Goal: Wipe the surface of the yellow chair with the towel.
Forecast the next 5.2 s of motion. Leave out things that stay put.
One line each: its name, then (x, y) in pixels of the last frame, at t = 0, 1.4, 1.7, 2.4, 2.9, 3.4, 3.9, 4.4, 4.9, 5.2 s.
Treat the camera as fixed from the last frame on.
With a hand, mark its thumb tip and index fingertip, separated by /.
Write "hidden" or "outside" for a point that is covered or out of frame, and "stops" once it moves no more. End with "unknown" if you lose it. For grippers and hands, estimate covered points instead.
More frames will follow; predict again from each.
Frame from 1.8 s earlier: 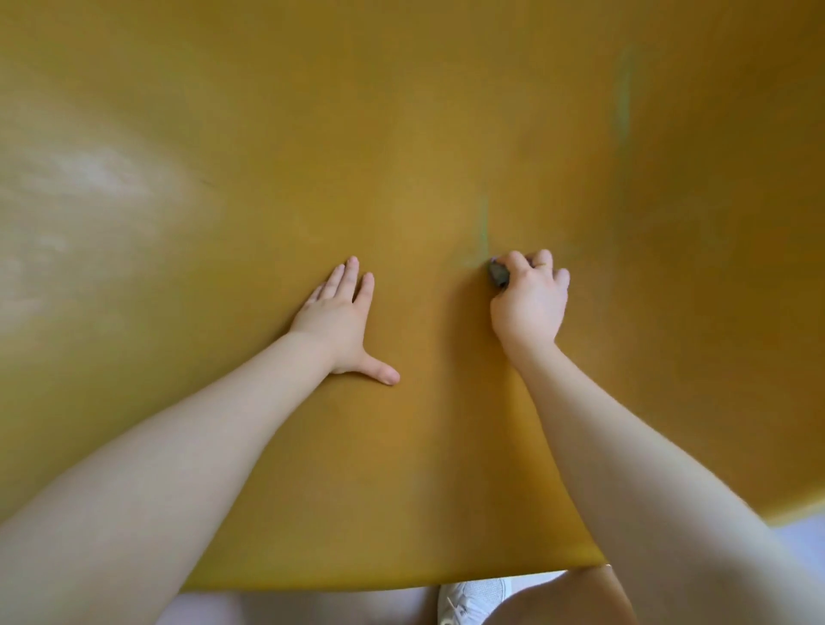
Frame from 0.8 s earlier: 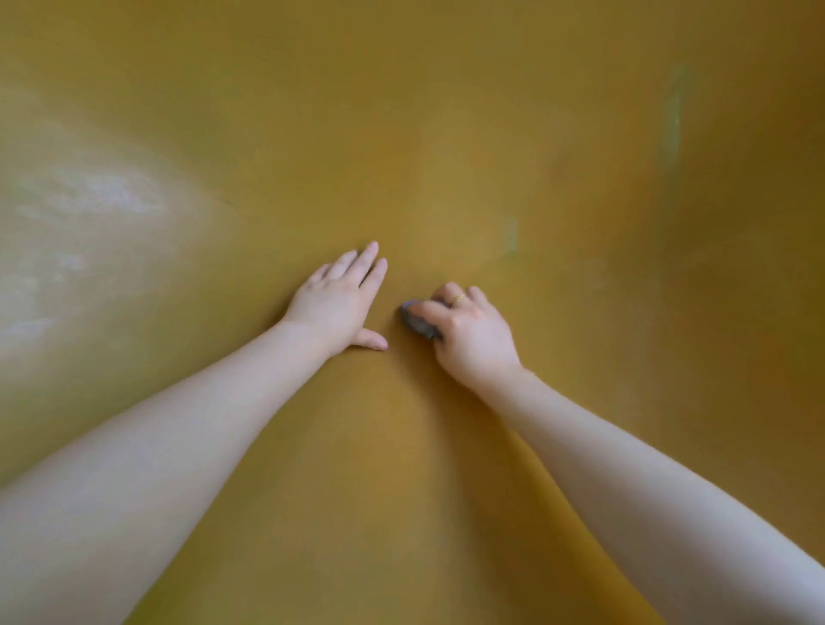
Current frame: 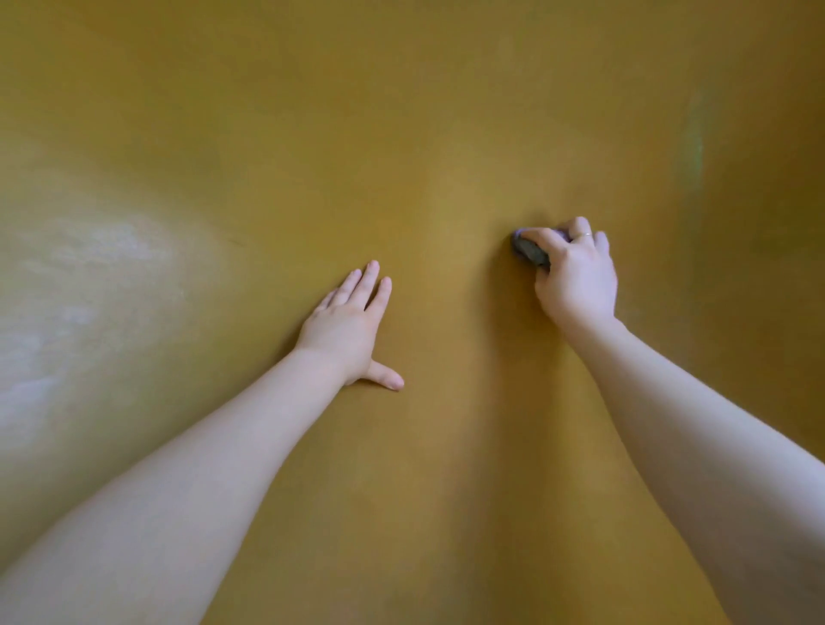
gray towel: (532, 249) (507, 187) (439, 247) (437, 180) (544, 21) (512, 202) (484, 291) (542, 311) (642, 275) (517, 387)
left hand: (407, 380)/(389, 268) (419, 333)/(398, 237) (412, 261)/(406, 226) (400, 229)/(409, 98) (407, 229)/(406, 95) (414, 244)/(430, 136) (442, 289)/(452, 179) (475, 361)/(468, 271) (485, 411)/(470, 299) (488, 412)/(469, 300)
right hand: (555, 258)/(522, 229) (528, 201)/(502, 176) (453, 262)/(433, 235) (447, 195)/(447, 153) (555, 50)/(543, 8) (526, 210)/(509, 202) (504, 303)/(486, 301) (565, 315)/(547, 296) (676, 302)/(659, 284) (540, 391)/(521, 367)

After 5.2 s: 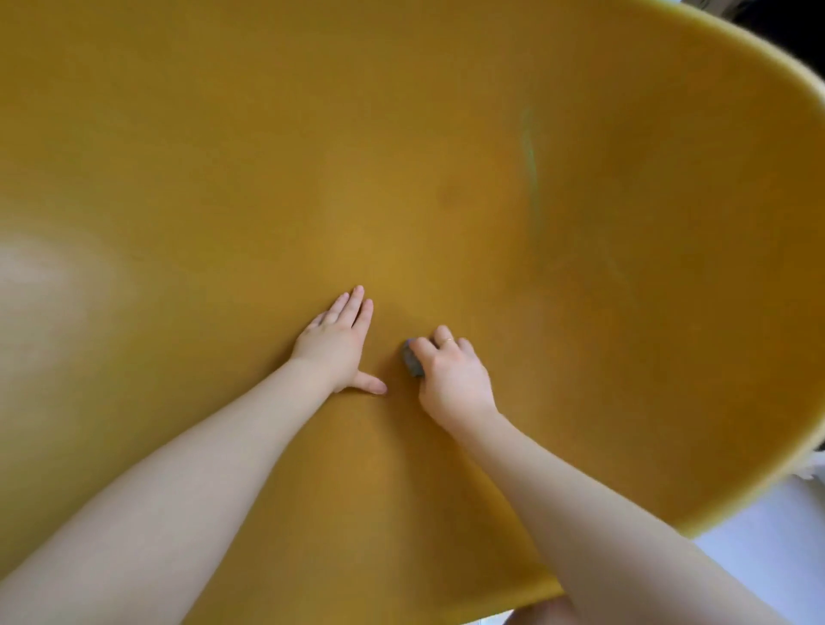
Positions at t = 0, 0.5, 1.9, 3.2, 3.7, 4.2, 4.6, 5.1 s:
gray towel: (412, 360) (573, 371) (640, 309) (558, 289) (464, 318) (506, 281) (540, 245) (412, 299)
left hand: (391, 384)/(369, 291) (401, 453)/(403, 347) (442, 410)/(413, 326) (459, 366)/(449, 274) (455, 365)/(446, 272) (455, 366)/(434, 278) (456, 362)/(408, 270) (410, 347)/(396, 258)
right hand: (431, 360)/(415, 343) (592, 384)/(582, 366) (676, 326)/(663, 322) (581, 297)/(574, 287) (479, 356)/(473, 328) (525, 300)/(511, 297) (565, 241)/(547, 237) (426, 327)/(414, 296)

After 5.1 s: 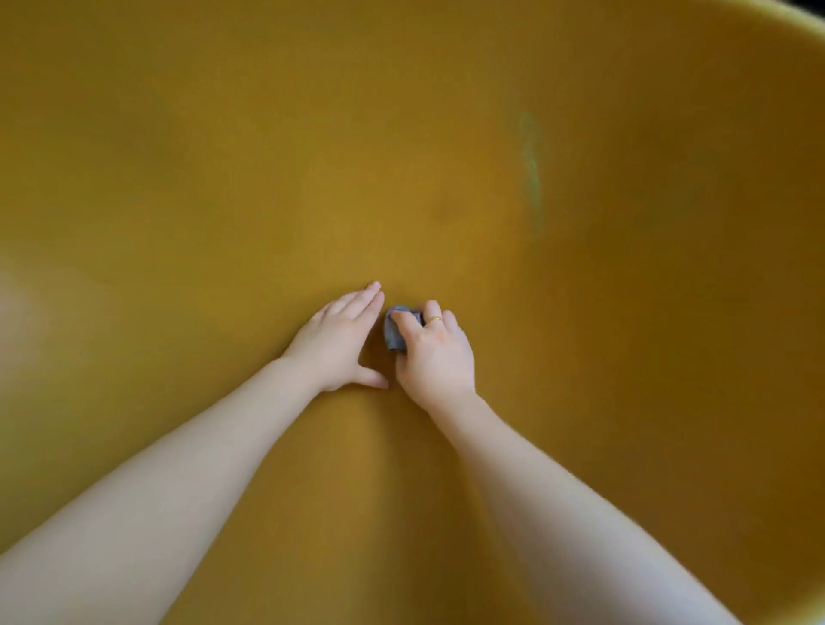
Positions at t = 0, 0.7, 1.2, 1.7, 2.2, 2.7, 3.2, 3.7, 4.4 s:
gray towel: (398, 327) (412, 288) (445, 146) (472, 10) (374, 206) (424, 140) (542, 55) (525, 142) (505, 163)
left hand: (393, 382)/(382, 282) (382, 338)/(388, 248) (365, 222)/(370, 97) (372, 223)/(364, 98) (368, 215)/(372, 102) (386, 229)/(382, 108) (384, 207)/(423, 116) (402, 242)/(424, 128) (403, 242)/(425, 128)
right hand: (413, 360)/(401, 324) (428, 316)/(419, 287) (462, 173)/(444, 139) (489, 41)/outside (387, 209)/(375, 198) (435, 161)/(425, 129) (564, 63)/(558, 27) (542, 147)/(529, 133) (524, 171)/(516, 167)

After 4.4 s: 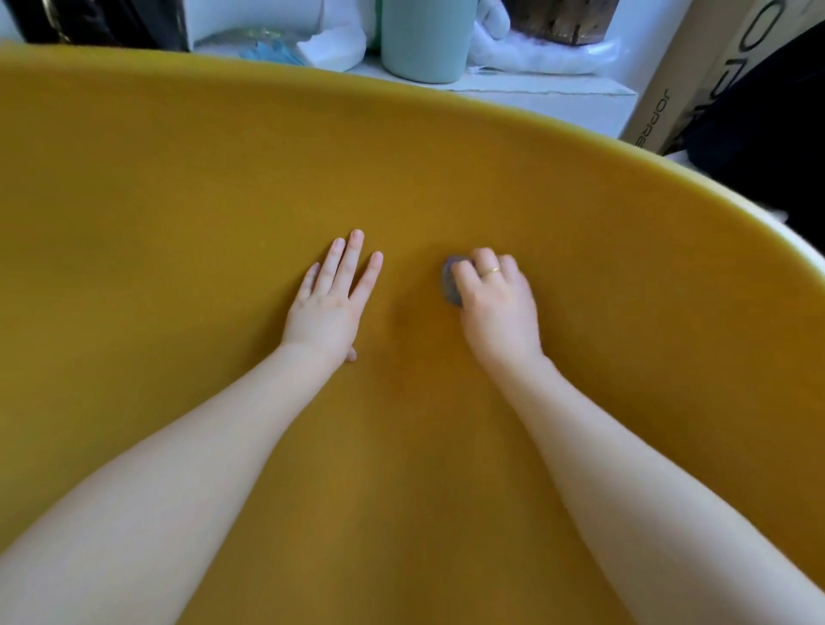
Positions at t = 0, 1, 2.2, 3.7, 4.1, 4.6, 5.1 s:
gray towel: (452, 278) (442, 326) (409, 400) (593, 398) (511, 496) (534, 207) (616, 290)
left hand: (358, 348)/(374, 243) (355, 350)/(372, 244) (360, 442)/(359, 343) (468, 580)/(446, 448) (467, 580)/(446, 448) (451, 476)/(445, 358) (487, 467)/(453, 347)
right hand: (470, 287)/(464, 281) (463, 341)/(455, 316) (427, 427)/(404, 405) (615, 422)/(574, 380) (523, 528)/(484, 483) (561, 249)/(553, 267) (651, 306)/(621, 306)

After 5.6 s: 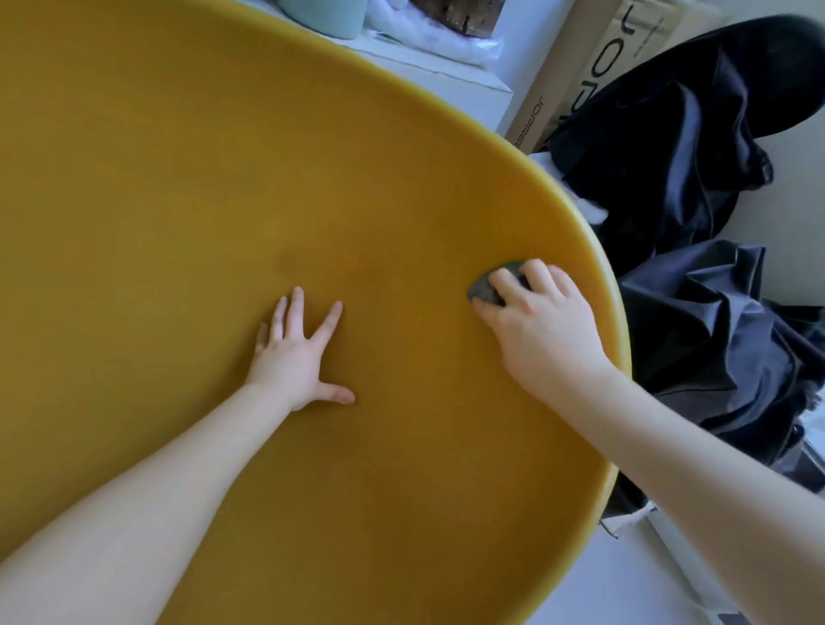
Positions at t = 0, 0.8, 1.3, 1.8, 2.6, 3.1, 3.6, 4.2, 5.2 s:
gray towel: (494, 283) (339, 385) (225, 378) (263, 286) (153, 299) (257, 145) (317, 73) (383, 189) (294, 375)
left hand: (358, 395)/(337, 295) (291, 433)/(285, 323) (184, 418)/(174, 308) (148, 419)/(125, 285) (144, 404)/(124, 283) (155, 277)/(140, 154) (162, 277)/(122, 155) (221, 351)/(204, 252) (69, 555)/(60, 403)
right hand: (508, 305)/(490, 303) (346, 403)/(326, 368) (223, 415)/(219, 386) (252, 309)/(255, 279) (132, 314)/(146, 299) (243, 170)/(242, 137) (319, 104)/(315, 59) (396, 206)/(382, 192) (288, 406)/(290, 377)

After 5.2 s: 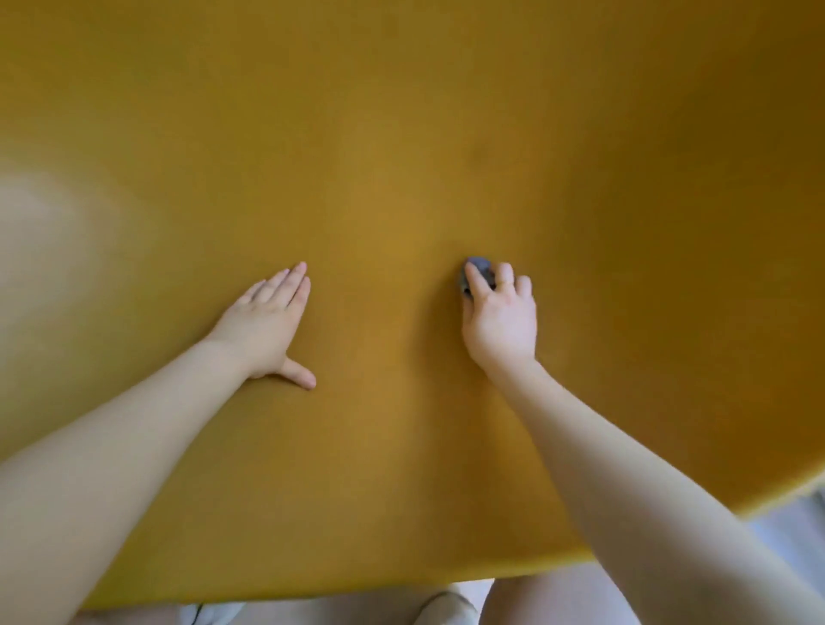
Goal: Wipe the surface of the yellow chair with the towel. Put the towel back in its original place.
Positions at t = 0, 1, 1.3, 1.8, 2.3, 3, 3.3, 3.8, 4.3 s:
gray towel: (478, 273) (338, 520) (576, 453) (405, 529) (761, 339) (679, 302) (587, 404) outside hidden
left hand: (322, 382)/(306, 271) (302, 566)/(261, 436) outside/(246, 485) (289, 591)/(284, 497) (693, 505)/(709, 429) (536, 501)/(551, 444) (469, 476)/(488, 434) (749, 322)/(634, 252) unknown
right hand: (471, 301)/(473, 275) (348, 569)/(330, 519) (588, 497)/(572, 448) (435, 597)/(401, 535) (824, 385)/(780, 372) (707, 322)/(659, 307) (618, 431)/(579, 426) outside unknown

